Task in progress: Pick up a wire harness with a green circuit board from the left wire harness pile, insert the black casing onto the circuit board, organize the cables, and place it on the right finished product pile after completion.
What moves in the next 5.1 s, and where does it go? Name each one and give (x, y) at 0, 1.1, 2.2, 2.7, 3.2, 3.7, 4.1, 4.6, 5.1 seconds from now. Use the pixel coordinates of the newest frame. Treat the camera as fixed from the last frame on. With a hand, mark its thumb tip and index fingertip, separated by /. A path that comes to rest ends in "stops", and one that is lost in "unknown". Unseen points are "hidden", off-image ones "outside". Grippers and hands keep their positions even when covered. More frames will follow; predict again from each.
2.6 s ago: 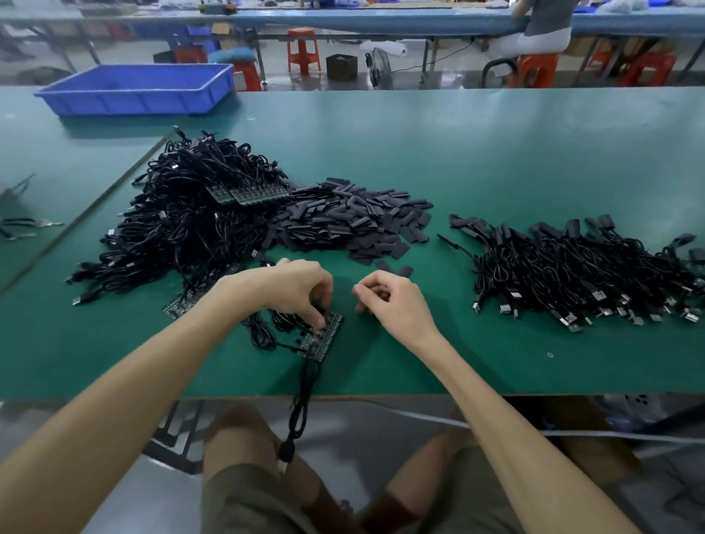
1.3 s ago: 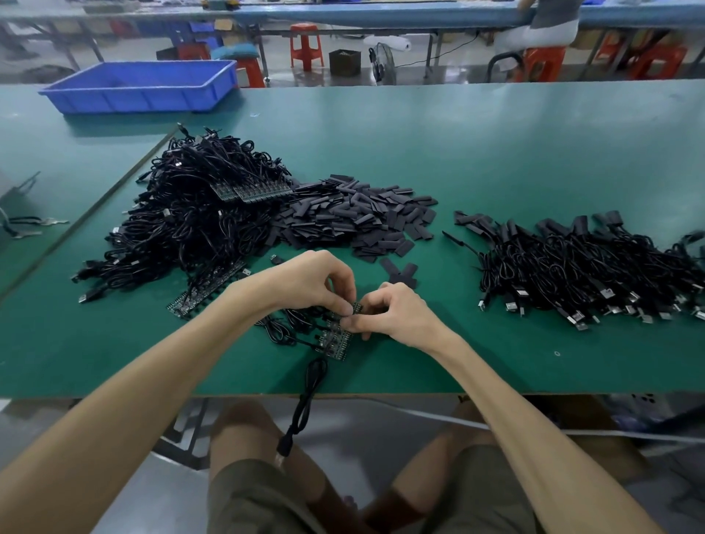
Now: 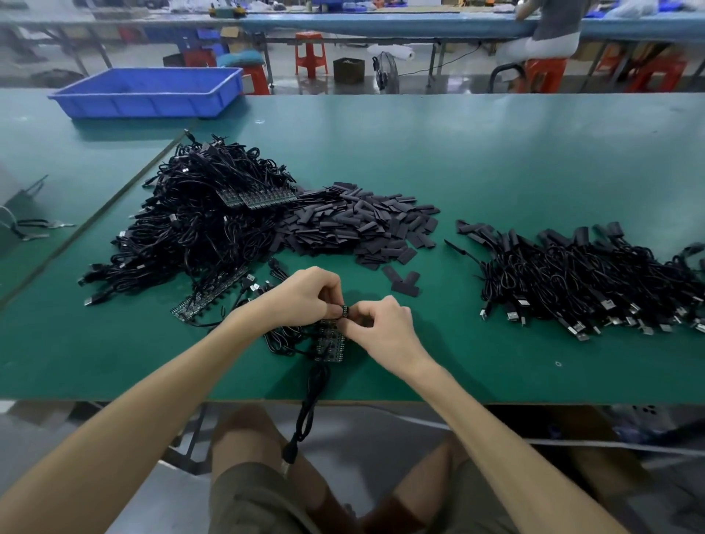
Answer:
black USB cable with small green circuit board: (314, 324) (311, 300) (366, 290) (358, 287) (358, 286) (359, 290) stops
green circuit board panel with attached black cables: (331, 341) (331, 341) (323, 353) stops
left hand: (338, 309)/(338, 309) (335, 288)/(334, 287) (384, 296)/(385, 287) (370, 291)/(374, 284) (372, 287)/(375, 283) (375, 293)/(378, 287) (376, 294)/(381, 289) (369, 293)/(378, 290) (378, 298)/(383, 294)
right hand: (338, 319)/(347, 333) (339, 317)/(347, 331) (411, 286)/(409, 283) (402, 289)/(388, 281) (409, 287)/(394, 274) (401, 292)/(397, 279) (399, 292)/(393, 287) (391, 300)/(386, 289) (387, 303)/(396, 293)

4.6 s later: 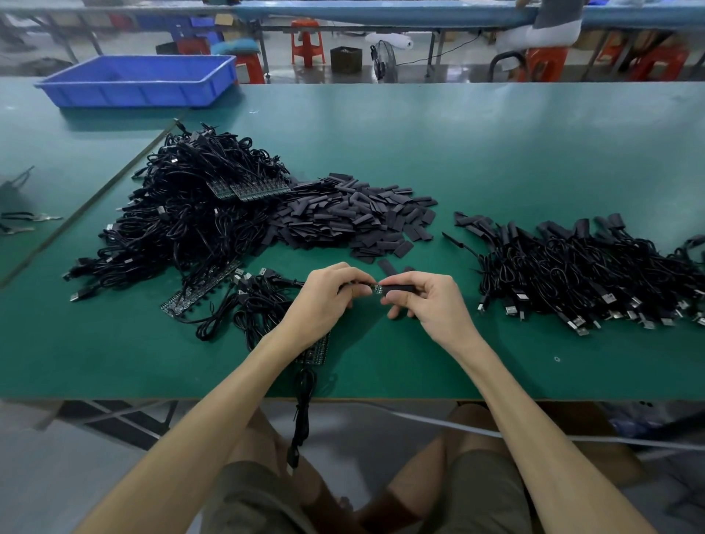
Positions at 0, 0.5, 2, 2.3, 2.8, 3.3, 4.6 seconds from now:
left hand: (363, 288)/(372, 285) (372, 293)/(377, 289) (373, 299)/(369, 296) (372, 299)/(365, 299) (366, 295)/(358, 298) (376, 296)/(370, 290) (364, 296)/(366, 298)

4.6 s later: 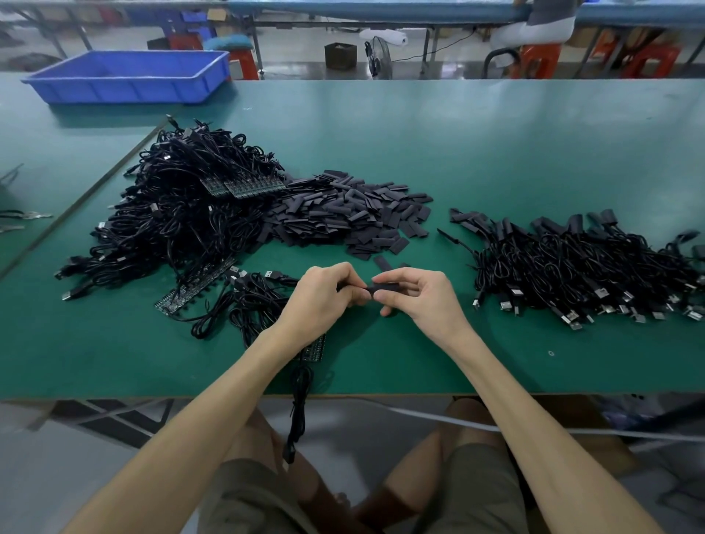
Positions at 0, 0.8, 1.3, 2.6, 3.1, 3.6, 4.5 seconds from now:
left hand: (361, 290)/(364, 292) (361, 286)/(363, 290) (363, 284)/(363, 286) (362, 284)/(368, 289) (366, 288)/(369, 286) (369, 287)/(377, 283) (374, 293)/(375, 288)
right hand: (377, 298)/(376, 284) (374, 291)/(369, 290) (375, 293)/(368, 290) (378, 280)/(367, 297) (378, 280)/(366, 296) (380, 273)/(384, 304) (378, 285)/(371, 296)

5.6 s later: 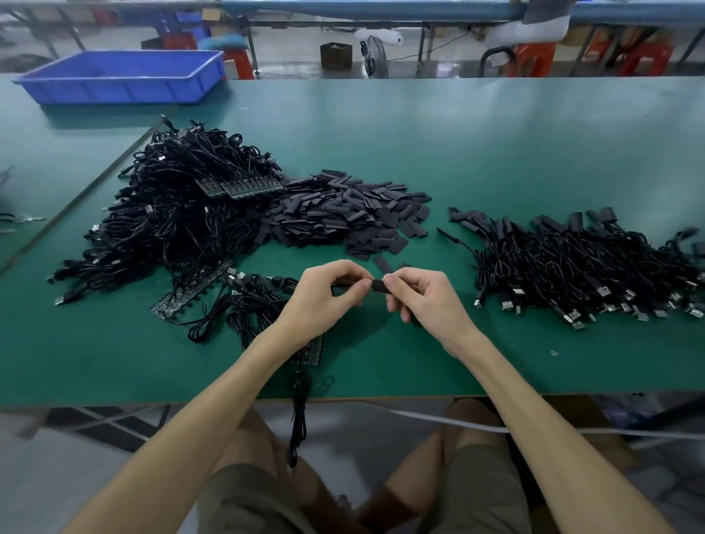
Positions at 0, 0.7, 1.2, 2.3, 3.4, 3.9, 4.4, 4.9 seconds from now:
black USB cable with small green circuit board: (346, 285) (344, 288) (345, 288) (342, 290) (342, 284) (343, 291) (357, 281) (362, 254)
flat black casing sleeve: (382, 286) (381, 288) (388, 291) (384, 296) (382, 288) (381, 296) (391, 275) (395, 174)
left hand: (367, 282)/(370, 283) (368, 289)/(370, 287) (369, 287)/(363, 293) (370, 296)/(368, 294) (369, 290)/(365, 288) (368, 296)/(365, 291) (376, 282)/(371, 281) (381, 215)/(386, 235)
right hand: (386, 276)/(381, 294) (382, 277)/(377, 292) (373, 299)/(376, 291) (374, 303)/(390, 300) (391, 290)/(396, 290) (386, 301)/(393, 299) (406, 275)/(407, 277) (395, 278)/(395, 267)

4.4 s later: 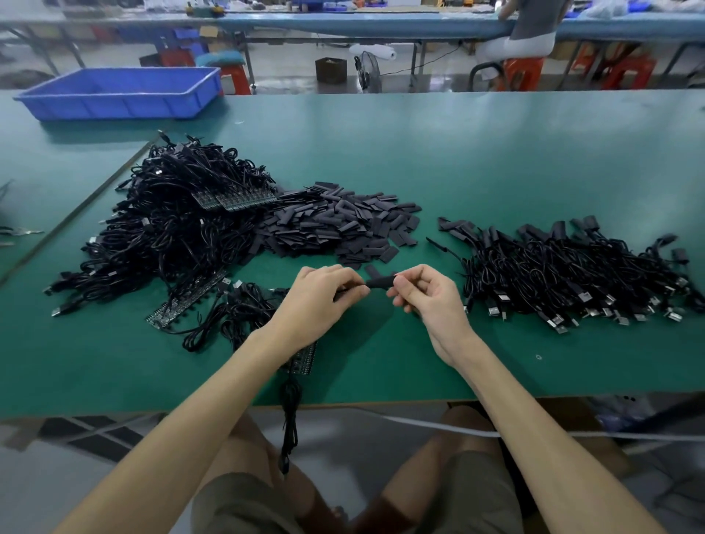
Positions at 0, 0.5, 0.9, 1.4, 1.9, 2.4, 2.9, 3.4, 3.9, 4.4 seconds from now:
black USB cable with small green circuit board: (347, 288) (351, 262) (433, 252) (463, 278) (479, 280) (486, 281) stops
flat black casing sleeve: (380, 282) (382, 185) (416, 199) hidden hidden hidden hidden hidden hidden hidden
black USB cable with small green circuit board: hidden (278, 317) hidden hidden hidden hidden (278, 319) (321, 296) (327, 252) (333, 293)
flat black casing sleeve: (371, 270) (371, 270) (371, 270) (371, 270) (371, 270) (371, 270) (371, 270) (376, 278) (376, 289) (390, 287)
left hand: (366, 289)/(362, 288) (370, 224)/(375, 244) (442, 219)/(429, 236) (449, 256)/(452, 267) (472, 266)/(473, 265) (441, 257)/(457, 256) (304, 326)/(302, 307) (349, 289)/(341, 276) (339, 225)/(336, 220) (357, 293)/(358, 284)
right hand: (395, 282)/(396, 284) (385, 285)/(384, 275) (369, 301)/(369, 294) (378, 305)/(384, 310) (387, 304)/(390, 306) (382, 305)/(376, 308) (370, 298)/(366, 292) (364, 293)/(370, 274) (393, 290)/(383, 278) (403, 278)/(383, 276)

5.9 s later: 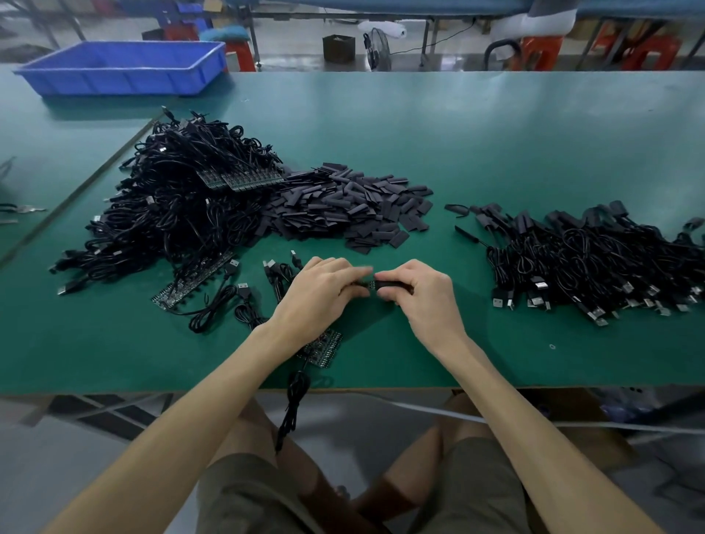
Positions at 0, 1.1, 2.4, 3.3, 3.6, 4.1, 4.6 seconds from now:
left hand: (363, 287)/(369, 268) (362, 284)/(363, 275) (359, 273)/(360, 283) (360, 278)/(363, 285) (359, 277)/(361, 288) (359, 272)/(360, 289) (356, 272)/(356, 286)
right hand: (383, 290)/(378, 274) (378, 294)/(372, 275) (379, 289)/(374, 277) (371, 291)/(367, 279) (369, 294)/(368, 275) (376, 288)/(378, 277) (372, 287)/(374, 274)

